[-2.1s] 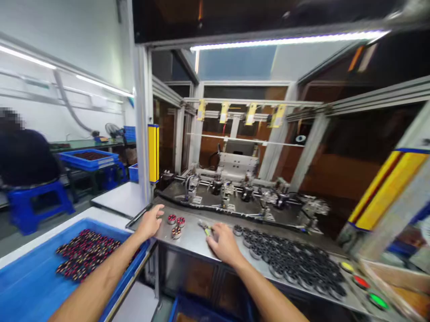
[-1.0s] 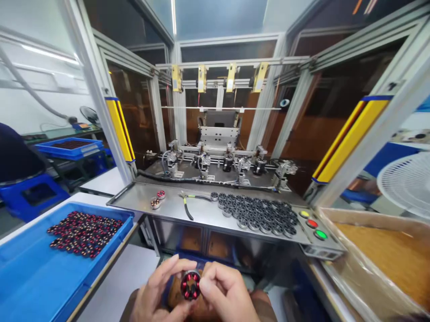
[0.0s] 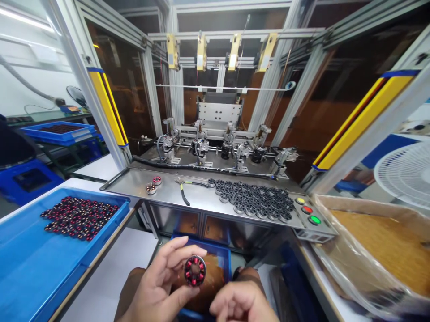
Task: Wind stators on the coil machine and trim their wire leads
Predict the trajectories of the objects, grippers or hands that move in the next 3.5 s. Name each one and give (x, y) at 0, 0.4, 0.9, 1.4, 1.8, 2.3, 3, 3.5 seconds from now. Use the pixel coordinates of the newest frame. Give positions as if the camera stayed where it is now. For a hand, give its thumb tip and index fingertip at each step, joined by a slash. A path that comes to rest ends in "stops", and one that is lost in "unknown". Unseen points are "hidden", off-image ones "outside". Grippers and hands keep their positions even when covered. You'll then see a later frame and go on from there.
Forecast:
red-wound stator: (195, 271) (200, 287) (201, 284) (202, 279) (201, 284) (200, 293) (195, 288) (197, 294)
left hand: (193, 282)/(184, 240) (210, 315)/(195, 248) (203, 297)/(193, 257) (200, 293)/(203, 263) (209, 293)/(201, 262) (204, 296)/(204, 274) (200, 300)/(198, 270) (202, 306)/(202, 274)
right hand: outside/(214, 313) (212, 289)/(220, 304) (219, 304)/(220, 288) (219, 278)/(221, 292) (218, 284)/(219, 298) (221, 276)/(214, 288) (212, 294)/(213, 304) (218, 292)/(216, 299)

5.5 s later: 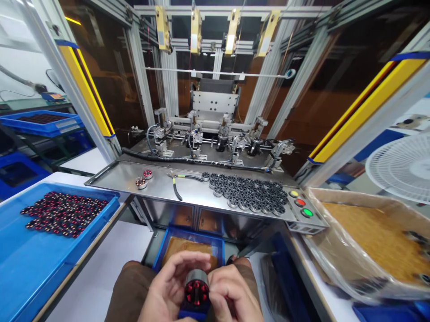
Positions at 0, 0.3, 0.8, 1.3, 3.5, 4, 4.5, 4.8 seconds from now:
red-wound stator: (197, 288) (197, 283) (191, 291) (196, 284) (200, 289) (195, 277) (186, 281) (184, 304)
left hand: outside/(195, 259) (179, 292)/(202, 277) (165, 313)/(172, 281) (190, 318)/(193, 282) (193, 320)/(197, 279) outside/(191, 273) (179, 297)/(191, 275) (182, 263)/(202, 305)
right hand: (211, 294)/(208, 297) (212, 288)/(209, 295) (208, 290)/(205, 298) (212, 285)/(212, 301) (219, 297)/(213, 298) unknown

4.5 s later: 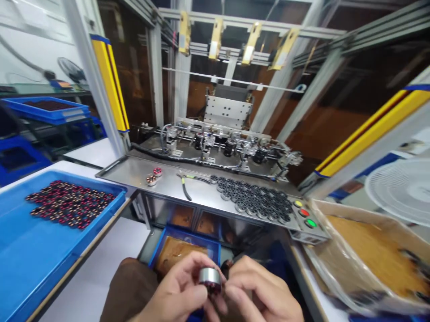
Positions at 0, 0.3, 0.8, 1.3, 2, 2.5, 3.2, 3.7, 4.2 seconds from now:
red-wound stator: (210, 280) (210, 302) (219, 292) (211, 269) (219, 284) (221, 281) (222, 289) (211, 312) (151, 255)
left hand: (205, 295)/(213, 275) (205, 263)/(224, 305) (214, 317)/(208, 270) (210, 289)/(207, 264) outside/(204, 249) (222, 302)/(223, 267) (219, 304)/(226, 274) unknown
right hand: (232, 284)/(227, 298) (234, 299)/(231, 309) (238, 291)/(234, 300) (226, 280)/(224, 301) (230, 304)/(209, 281) (231, 313)/(237, 282) (243, 286)/(246, 306) (230, 300)/(222, 309) (184, 192)/(191, 174)

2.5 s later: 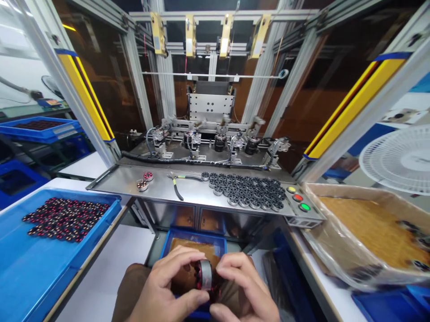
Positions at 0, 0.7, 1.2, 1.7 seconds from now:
red-wound stator: (204, 275) (207, 282) (194, 305) (136, 259)
right hand: (212, 304)/(217, 273) (227, 276)/(233, 295) (211, 292)/(206, 301) (173, 192)/(179, 174)

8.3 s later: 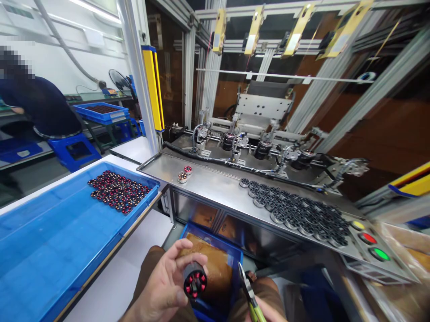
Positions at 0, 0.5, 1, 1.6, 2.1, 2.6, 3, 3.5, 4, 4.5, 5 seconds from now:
red-wound stator: (195, 281) (197, 278) (116, 218) (83, 194) (91, 190) hidden hidden hidden hidden hidden hidden
copper-wound stator: (182, 177) (182, 177) (182, 177) (182, 177) (182, 177) (181, 176) (174, 174) (230, 277) (228, 287) (225, 276) (234, 282)
green-handled cutting pliers: hidden hidden hidden (216, 177) (215, 177) (217, 181) (222, 181) (226, 185) stops
left hand: (184, 301)/(190, 244) (186, 284)/(197, 249) unknown

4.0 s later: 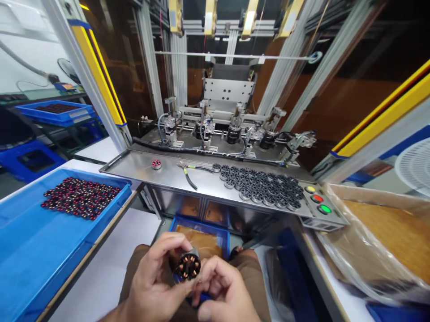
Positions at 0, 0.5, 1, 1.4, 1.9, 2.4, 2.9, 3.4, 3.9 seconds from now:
copper-wound stator: (189, 266) (189, 256) (194, 260) (192, 265) (190, 251) (194, 266) (203, 274) (197, 267) (197, 280)
left hand: (189, 271)/(181, 243) (188, 259)/(183, 238) (189, 263)/(189, 246) (190, 270)/(191, 250) (187, 264)/(180, 233) (203, 287)/(189, 237) (204, 289)/(196, 247) (203, 308)/(200, 248) (199, 285)/(202, 265)
right hand: (201, 321)/(205, 287) (193, 278)/(202, 270) (196, 274)/(205, 278) (198, 281)/(205, 275) outside/(204, 316) (205, 285)/(213, 295) (212, 282)/(222, 280) (216, 275)/(220, 286) (212, 284)/(213, 285)

